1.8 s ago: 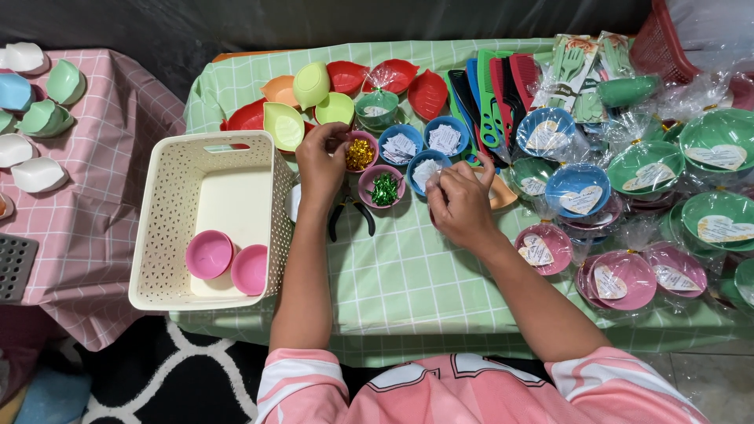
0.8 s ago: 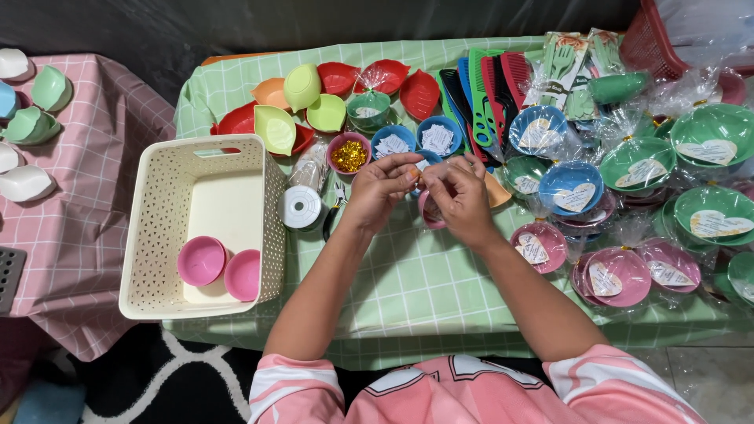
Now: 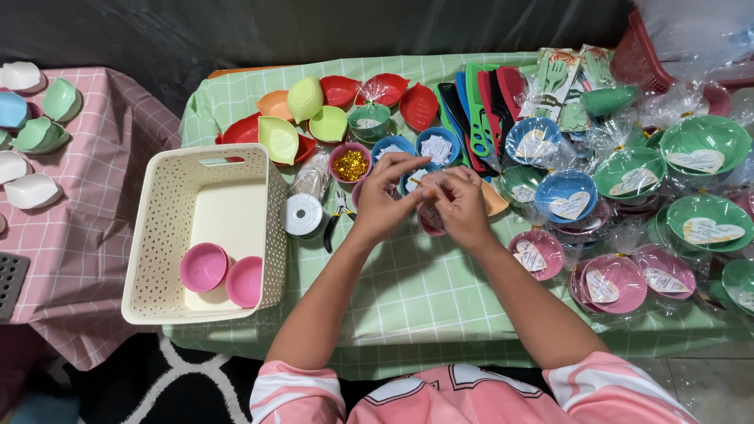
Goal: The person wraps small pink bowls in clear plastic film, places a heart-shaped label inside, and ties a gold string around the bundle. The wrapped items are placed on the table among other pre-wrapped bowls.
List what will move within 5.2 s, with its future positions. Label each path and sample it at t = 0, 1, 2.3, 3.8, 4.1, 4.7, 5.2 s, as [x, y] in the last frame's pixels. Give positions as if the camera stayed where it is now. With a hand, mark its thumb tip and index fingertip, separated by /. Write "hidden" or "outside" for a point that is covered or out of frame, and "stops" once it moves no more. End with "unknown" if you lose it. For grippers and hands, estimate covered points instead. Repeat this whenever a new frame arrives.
pink bowl wrapped in clear film with heart label: [431, 216] [430, 195] [426, 198] [423, 198] [421, 196] [410, 197] [410, 205]
left hand: [434, 192]/[427, 156] [425, 178]/[429, 172] [419, 182]/[419, 189] [421, 173]/[423, 172] [416, 178]/[418, 171] [409, 172]/[408, 162] [407, 186]/[396, 156]
right hand: [425, 183]/[430, 196] [435, 181]/[424, 161] [436, 155]/[424, 139] [430, 165]/[431, 168] [429, 164]/[428, 166] [417, 169]/[416, 172] [409, 184]/[410, 181]

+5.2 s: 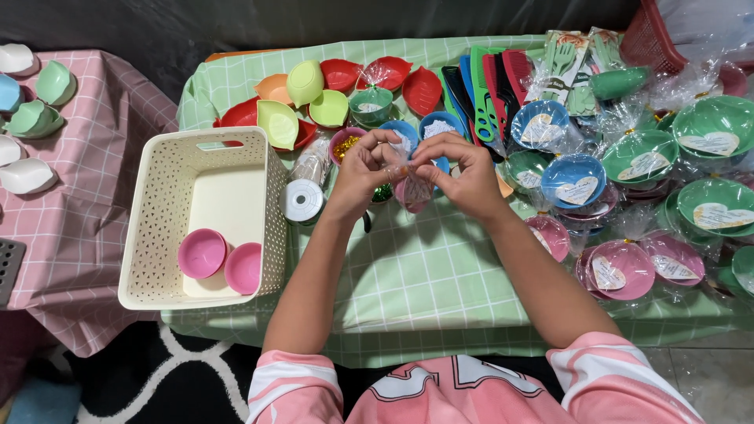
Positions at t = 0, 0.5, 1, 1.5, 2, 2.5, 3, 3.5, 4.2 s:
pink bowl wrapped in clear film with heart label: [413, 191] [411, 212] [405, 183] [418, 181] [430, 187] [428, 181] [423, 181] [409, 175] [410, 177]
gold twist tie: hidden hidden hidden hidden [424, 169] [428, 155] [428, 150] stops
left hand: [410, 171]/[399, 141] [414, 201]/[403, 163] [412, 170]/[392, 134] [414, 166]/[412, 154] [430, 168]/[430, 154] [422, 161]/[426, 150] [420, 165]/[432, 158] stops
right hand: [413, 168]/[413, 165] [408, 199]/[405, 188] [410, 168]/[413, 164] [422, 165]/[420, 163] [429, 156]/[437, 160] [424, 152]/[435, 157] [431, 149]/[439, 145] [425, 153]/[434, 144] [429, 152]/[432, 144]

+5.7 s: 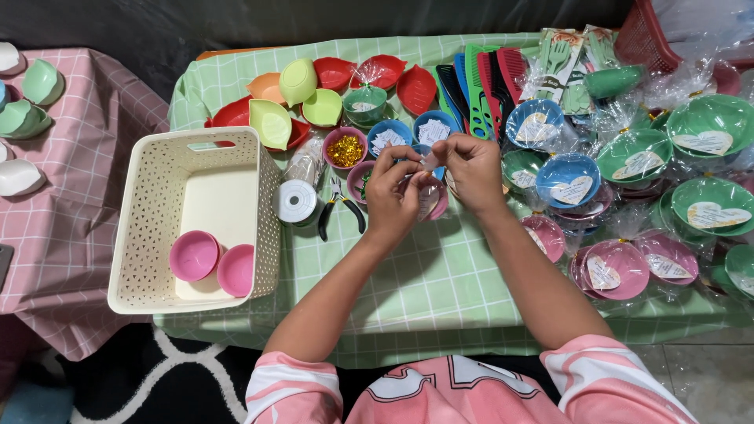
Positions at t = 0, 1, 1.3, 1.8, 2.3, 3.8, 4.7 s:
pink bowl wrapped in clear film with heart label: [428, 198] [428, 191] [415, 184] [415, 193] stops
left hand: [423, 168]/[422, 174] [427, 166]/[425, 164] [403, 153]/[403, 148] [399, 144]/[397, 144] [408, 156]/[383, 133] [426, 161]/[422, 158] [427, 162]/[425, 154]
right hand: [429, 137]/[431, 157] [439, 137]/[463, 114] [406, 165]/[410, 148] [409, 166]/[412, 165] [413, 161]/[411, 162] [426, 142]/[428, 144] [430, 139]/[423, 142]

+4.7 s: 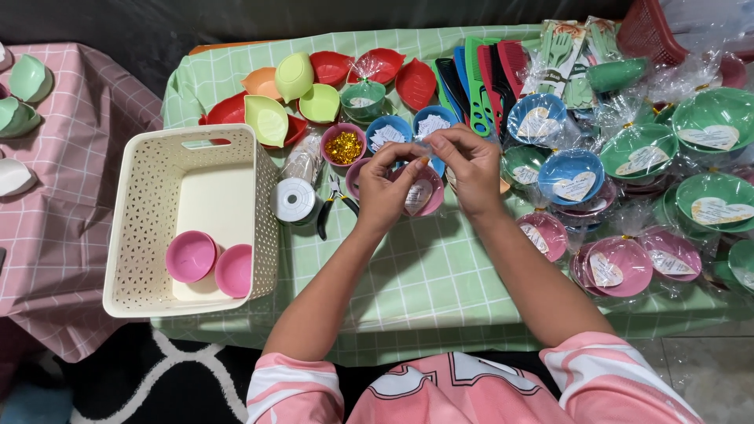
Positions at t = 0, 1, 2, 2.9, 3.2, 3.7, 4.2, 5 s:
pink bowl wrapped in clear film with heart label: [421, 192] [411, 196] [410, 196] [410, 204] [409, 198] [408, 184] [417, 192] [415, 199]
left hand: [427, 159]/[425, 151] [405, 147]/[401, 138] [386, 161]/[414, 155] [385, 162]/[414, 154] [383, 146]/[373, 110] [408, 155]/[408, 148] [418, 157]/[415, 156] [428, 167]/[426, 163]
right hand: [430, 135]/[423, 139] [405, 162]/[405, 157] [407, 169]/[411, 167] [403, 173]/[407, 172] [405, 167]/[409, 169] [422, 144]/[422, 134] [434, 141]/[434, 147] [427, 136]/[424, 149]

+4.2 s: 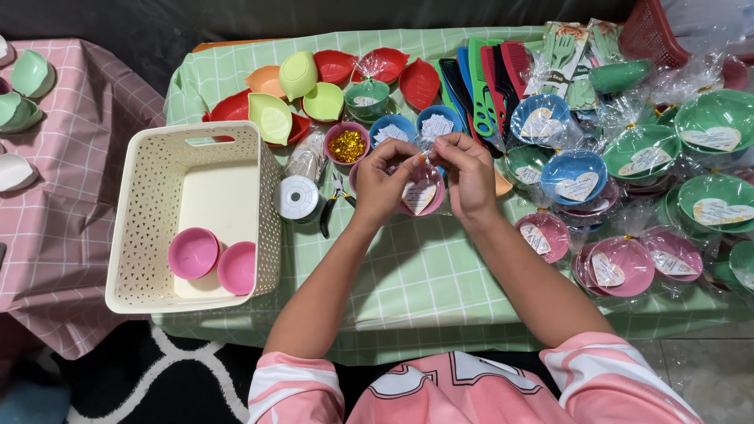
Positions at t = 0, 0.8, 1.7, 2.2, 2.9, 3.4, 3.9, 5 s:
pink bowl wrapped in clear film with heart label: [421, 191] [419, 197] [418, 195] [421, 187] [419, 193] [421, 188] [623, 213] [589, 120]
left hand: [422, 155]/[419, 154] [432, 166]/[430, 162] [431, 169]/[430, 163] [414, 149]/[413, 147] [394, 139]/[391, 134] [389, 141]/[384, 130] [415, 204]/[418, 195] [407, 250]/[410, 249]
right hand: [438, 139]/[438, 145] [431, 134]/[428, 147] [428, 136]/[428, 138] [431, 135]/[431, 127] [414, 163]/[423, 122] [431, 183]/[433, 147] [658, 210]/[659, 207] outside

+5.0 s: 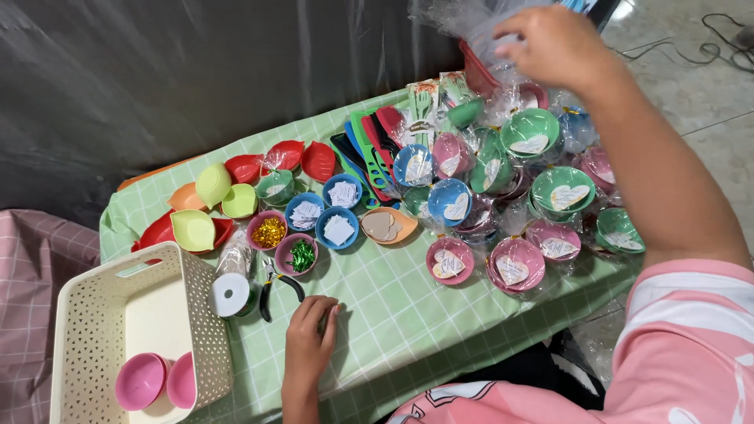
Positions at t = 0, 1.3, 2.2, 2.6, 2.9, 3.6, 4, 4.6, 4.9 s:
clear plastic bag: hidden hidden [347, 199] [328, 225] [335, 264] [346, 302] [354, 292] stops
small pink bowl: [140, 380] [140, 380] [140, 380] [140, 380] [140, 380] [140, 380] [140, 380] [141, 369] [181, 303]
left hand: [335, 308]/[338, 306] [335, 309]/[339, 307] [354, 247]/[346, 225] [324, 252]/[316, 245] [300, 246]/[280, 224] [297, 273]/[301, 264] [115, 352]/[121, 335] [101, 376]/[110, 376] [147, 309]/[160, 269]
right hand: [497, 49]/[494, 37] outside/[572, 1] [378, 232]/[382, 224] [335, 194]/[352, 165] [332, 205]/[337, 174] [317, 246]/[322, 247] [321, 240]/[327, 241] stops

